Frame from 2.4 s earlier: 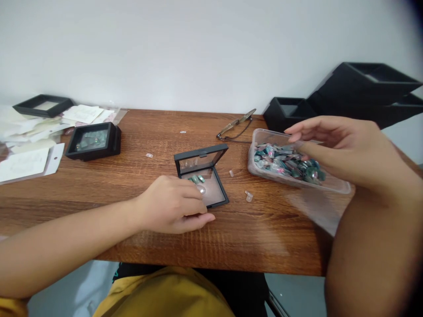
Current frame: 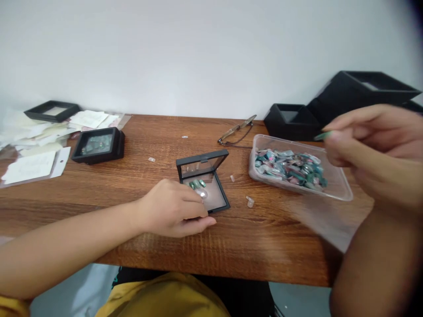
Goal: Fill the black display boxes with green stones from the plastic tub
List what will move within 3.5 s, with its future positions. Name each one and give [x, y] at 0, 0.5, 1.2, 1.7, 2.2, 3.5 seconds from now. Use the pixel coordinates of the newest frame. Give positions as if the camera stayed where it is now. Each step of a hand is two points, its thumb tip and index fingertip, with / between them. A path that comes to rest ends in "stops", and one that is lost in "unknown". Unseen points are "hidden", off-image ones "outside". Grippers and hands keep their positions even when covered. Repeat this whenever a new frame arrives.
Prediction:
small glossy green stone: [321, 137] [277, 165] [206, 209] [209, 212] [210, 207] [203, 187]
left hand: [213, 221]/[203, 217] [214, 228]/[206, 222] [208, 216]/[212, 203] [212, 222]/[212, 204] [212, 216]/[211, 199] [209, 252]/[202, 243]

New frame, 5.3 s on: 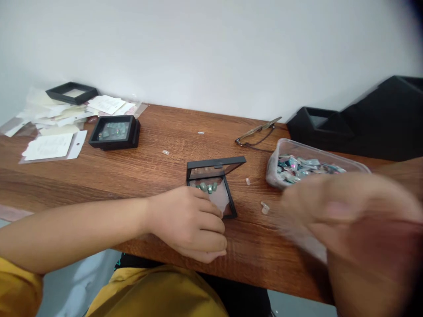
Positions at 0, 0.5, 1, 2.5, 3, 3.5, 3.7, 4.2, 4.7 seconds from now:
green stone with silver star: hidden hidden hidden outside outside outside outside [416, 154] [404, 163]
left hand: [226, 254]/[216, 242] [226, 249]/[217, 240] [222, 244]/[223, 240] stops

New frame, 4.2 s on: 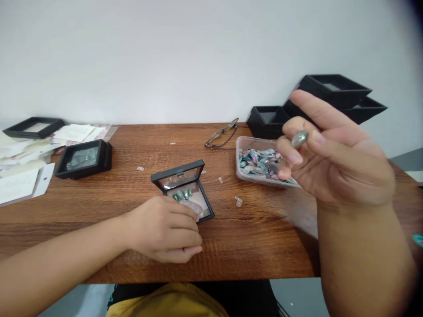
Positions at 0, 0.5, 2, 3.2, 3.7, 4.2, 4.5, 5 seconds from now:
black hinged display box: [184, 191] [184, 192] [191, 179] stops
green stone with silver star: [299, 139] [293, 147] [195, 201] [189, 197] stops
small teal-green stone: hidden hidden hidden hidden hidden hidden [297, 152] [308, 149]
left hand: [200, 246]/[200, 242] [200, 246]/[200, 240] [199, 261]/[223, 244] [200, 258]/[218, 244] [202, 256]/[217, 241] [200, 253]/[216, 241] stops
right hand: [302, 140]/[298, 93] [295, 151]/[298, 89] [203, 201]/[196, 203] unknown

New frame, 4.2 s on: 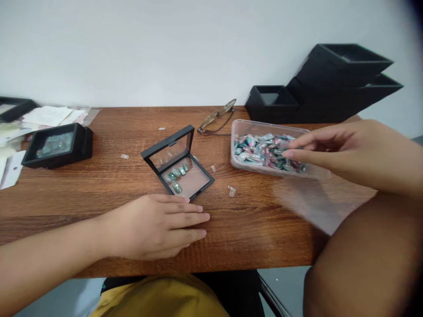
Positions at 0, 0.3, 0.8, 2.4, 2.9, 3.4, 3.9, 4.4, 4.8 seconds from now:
small teal-green stone: hidden [298, 136] [310, 133] hidden hidden hidden hidden hidden hidden
oval green stone: hidden hidden hidden hidden [314, 137] [365, 136] outside outside outside

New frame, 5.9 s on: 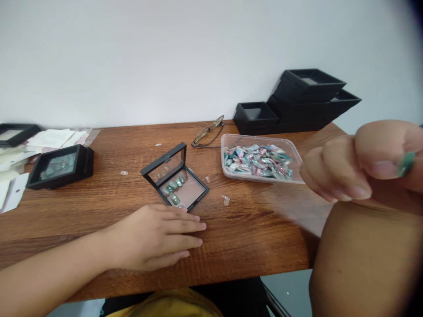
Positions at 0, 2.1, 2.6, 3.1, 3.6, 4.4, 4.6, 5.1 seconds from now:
oval green stone: [406, 163] [395, 158] [373, 169] [367, 145] [354, 136] [367, 124] [357, 129] [345, 126]
right hand: [416, 167]/[382, 176] [421, 161]/[373, 168] [384, 174]/[372, 173] [382, 148]/[356, 155] [367, 134]/[354, 141] [382, 115]/[359, 132] [374, 121]/[356, 132] [353, 125]/[352, 123]

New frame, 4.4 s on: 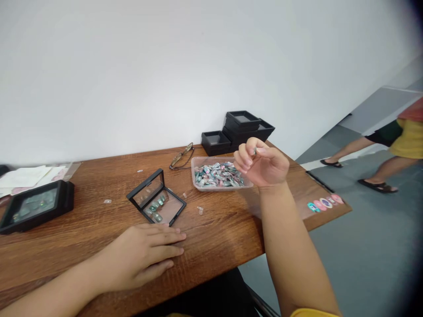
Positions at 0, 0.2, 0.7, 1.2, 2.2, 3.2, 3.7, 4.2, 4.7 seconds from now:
oval green stone: [254, 152] [252, 155] [248, 153] [248, 151] [253, 145] [247, 151] [245, 151] [244, 155] [243, 155]
right hand: [257, 149]/[254, 156] [254, 152]/[254, 156] [248, 154]/[252, 151] [251, 150]/[251, 153] [257, 142]/[252, 153] [250, 148]/[248, 153] [248, 147]/[248, 156] [245, 151]/[247, 156] [244, 153]/[245, 158]

